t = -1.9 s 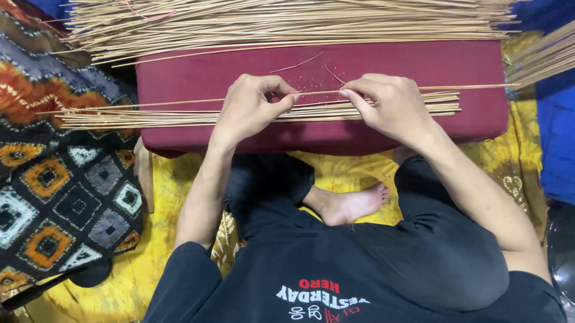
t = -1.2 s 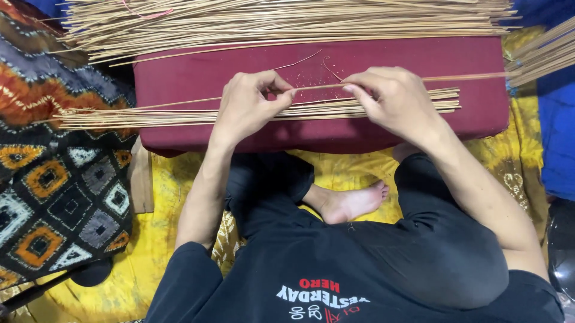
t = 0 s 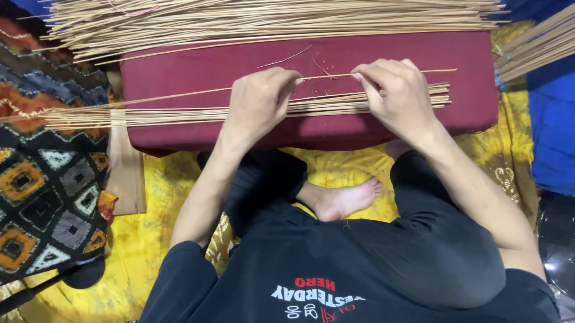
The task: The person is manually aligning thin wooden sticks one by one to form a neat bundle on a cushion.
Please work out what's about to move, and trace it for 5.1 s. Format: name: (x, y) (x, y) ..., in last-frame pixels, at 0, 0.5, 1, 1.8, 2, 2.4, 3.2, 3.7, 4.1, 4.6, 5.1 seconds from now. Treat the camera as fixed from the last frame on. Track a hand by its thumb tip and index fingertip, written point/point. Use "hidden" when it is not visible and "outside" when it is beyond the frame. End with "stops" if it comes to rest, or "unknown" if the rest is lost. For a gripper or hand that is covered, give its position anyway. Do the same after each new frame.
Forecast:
thin wooden stick: (220, 90) (190, 121) (191, 113) (202, 112) (205, 113) (208, 100) (227, 91) hidden hidden hidden hidden
small bundle of thin wooden sticks: (249, 111) (249, 111) (249, 111) (249, 111) (249, 111) (249, 111) (260, 99) (262, 102) (271, 98) (283, 97) (308, 94)
left hand: (292, 82)/(299, 80) (313, 102)/(321, 101) (297, 100)/(299, 101) (311, 102)/(316, 100) (309, 102)/(314, 101) (281, 95)/(283, 91) (298, 104)/(303, 101) (295, 111)/(305, 92) (293, 107)/(303, 93) (331, 105)/(324, 98) (342, 101)/(324, 96)
right hand: (358, 76)/(355, 76) (336, 101)/(329, 98) (361, 96)/(354, 96) (353, 94)/(347, 93) (353, 97)/(349, 91) (375, 90)/(367, 86) (351, 105)/(351, 86) (372, 107)/(361, 84) (370, 105)/(371, 96) (354, 107)/(370, 102) (373, 102)/(387, 57)

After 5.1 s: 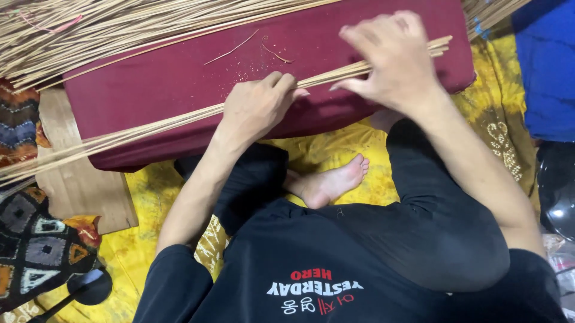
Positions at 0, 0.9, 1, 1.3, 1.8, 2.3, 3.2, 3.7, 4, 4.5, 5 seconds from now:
small bundle of thin wooden sticks: (226, 107) (210, 111) (209, 111) (207, 112) (207, 117) (208, 122) (211, 129) (217, 116) (222, 116) (217, 113) (223, 105)
left hand: (302, 88)/(283, 85) (287, 81)/(263, 82) (286, 82)/(263, 80) (284, 80)/(259, 82) (293, 86)/(263, 81) (286, 84)/(268, 75) (291, 93)/(279, 96) (299, 103)/(285, 91) (294, 103)/(279, 100) (260, 102)/(263, 93) (238, 102)/(246, 93)
right hand: (339, 81)/(345, 29) (458, 13)/outside (439, 21)/outside (466, 11)/outside (457, 18)/outside (446, 16)/outside (377, 49)/outside (355, 80)/(368, 78) (332, 92)/(340, 87) (309, 101)/(312, 78) (325, 80)/(311, 65)

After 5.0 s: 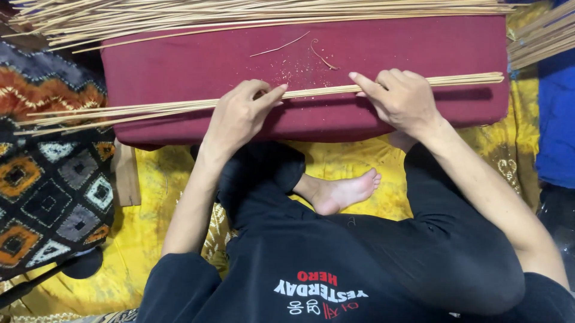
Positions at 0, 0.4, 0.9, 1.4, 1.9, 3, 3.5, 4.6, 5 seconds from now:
left hand: (276, 99)/(285, 91) (272, 97)/(278, 95) (267, 94)/(280, 92) (268, 94)/(279, 93) (268, 94)/(277, 94) outside outside outside outside
right hand: (362, 91)/(352, 75) (364, 92)/(353, 77) (367, 89)/(356, 74) (364, 89)/(354, 74) (364, 91)/(356, 77) (386, 25)/(387, 1) outside outside outside

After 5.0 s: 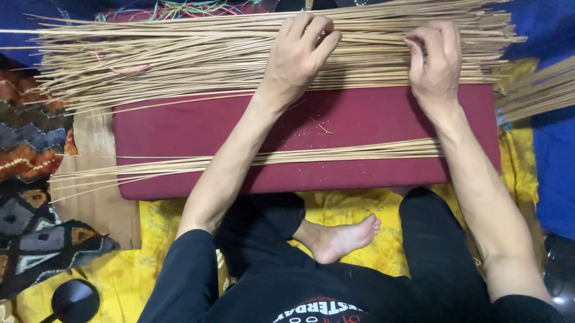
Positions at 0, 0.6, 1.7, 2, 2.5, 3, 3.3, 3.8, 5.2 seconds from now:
thin wooden stick: (235, 33) (217, 105) (230, 139) (235, 142) (218, 148) (216, 146) (222, 146) (209, 147) (211, 150)
left hand: (330, 39)/(336, 29) (312, 91)/(313, 87) (291, 137)/(285, 139) (285, 141)/(297, 137) (286, 145)/(293, 134) (295, 147)/(301, 136) (298, 149)/(306, 138) (296, 150)/(304, 140) (284, 146)/(291, 139)
right hand: (411, 40)/(411, 36) (368, 93)/(361, 85) (324, 127)/(320, 126) (325, 130)/(321, 128) (338, 131)/(327, 123) (330, 137)/(320, 132) (327, 139)/(320, 134) (330, 140)/(324, 136) (351, 131)/(338, 121)

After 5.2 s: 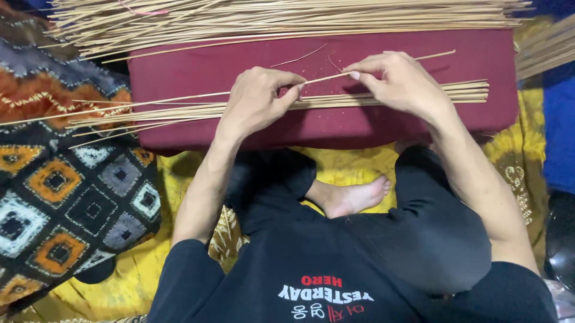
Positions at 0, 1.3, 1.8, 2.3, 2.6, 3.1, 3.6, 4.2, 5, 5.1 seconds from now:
thin wooden stick: (223, 93) (232, 87) (225, 87) (220, 81) (214, 79) (223, 86) (236, 96) (237, 94) (269, 98) (273, 100)
left hand: (297, 89)/(303, 83) (310, 85)/(307, 88) (309, 84)/(304, 88) (290, 84)/(294, 73) (275, 85)/(282, 74) (277, 86)/(283, 80) (290, 94)/(280, 95) (294, 91)/(280, 96) (303, 103)/(310, 105) (300, 106)/(308, 107)
right hand: (363, 78)/(350, 70) (365, 77)/(360, 76) (362, 76)/(358, 75) (368, 75)/(360, 72) (367, 78)/(360, 74) (378, 80)/(371, 75) (376, 84)/(371, 78) (375, 83)/(370, 77) (349, 103)/(340, 101) (351, 108)/(340, 110)

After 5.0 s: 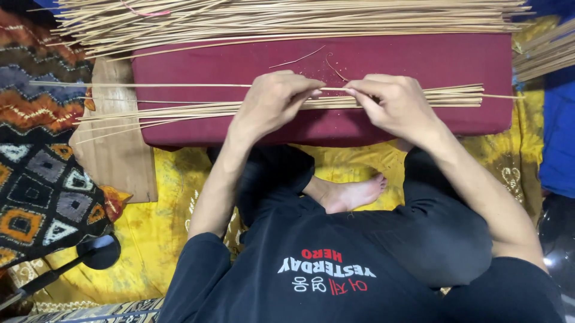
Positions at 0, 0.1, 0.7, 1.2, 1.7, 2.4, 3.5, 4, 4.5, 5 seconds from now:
thin wooden stick: (277, 87) (281, 88) (291, 84) (330, 90) (367, 93) (381, 89) (396, 90) (397, 85) (374, 73) (372, 82)
left hand: (311, 92)/(317, 94) (307, 95)/(315, 95) (296, 89)/(303, 90) (320, 93)/(324, 99) (305, 94)/(311, 99) (325, 92)/(331, 94) (328, 89)/(329, 89) (326, 84)/(327, 84) (317, 81)/(325, 81) (319, 88)/(324, 93)
right hand: (356, 92)/(347, 90) (358, 97)/(346, 99) (367, 94)/(356, 95) (353, 98)/(339, 97) (359, 99)/(345, 96) (357, 91)/(342, 87) (353, 88)/(340, 83) (350, 85)/(338, 74) (352, 83)/(342, 74) (348, 87)/(343, 94)

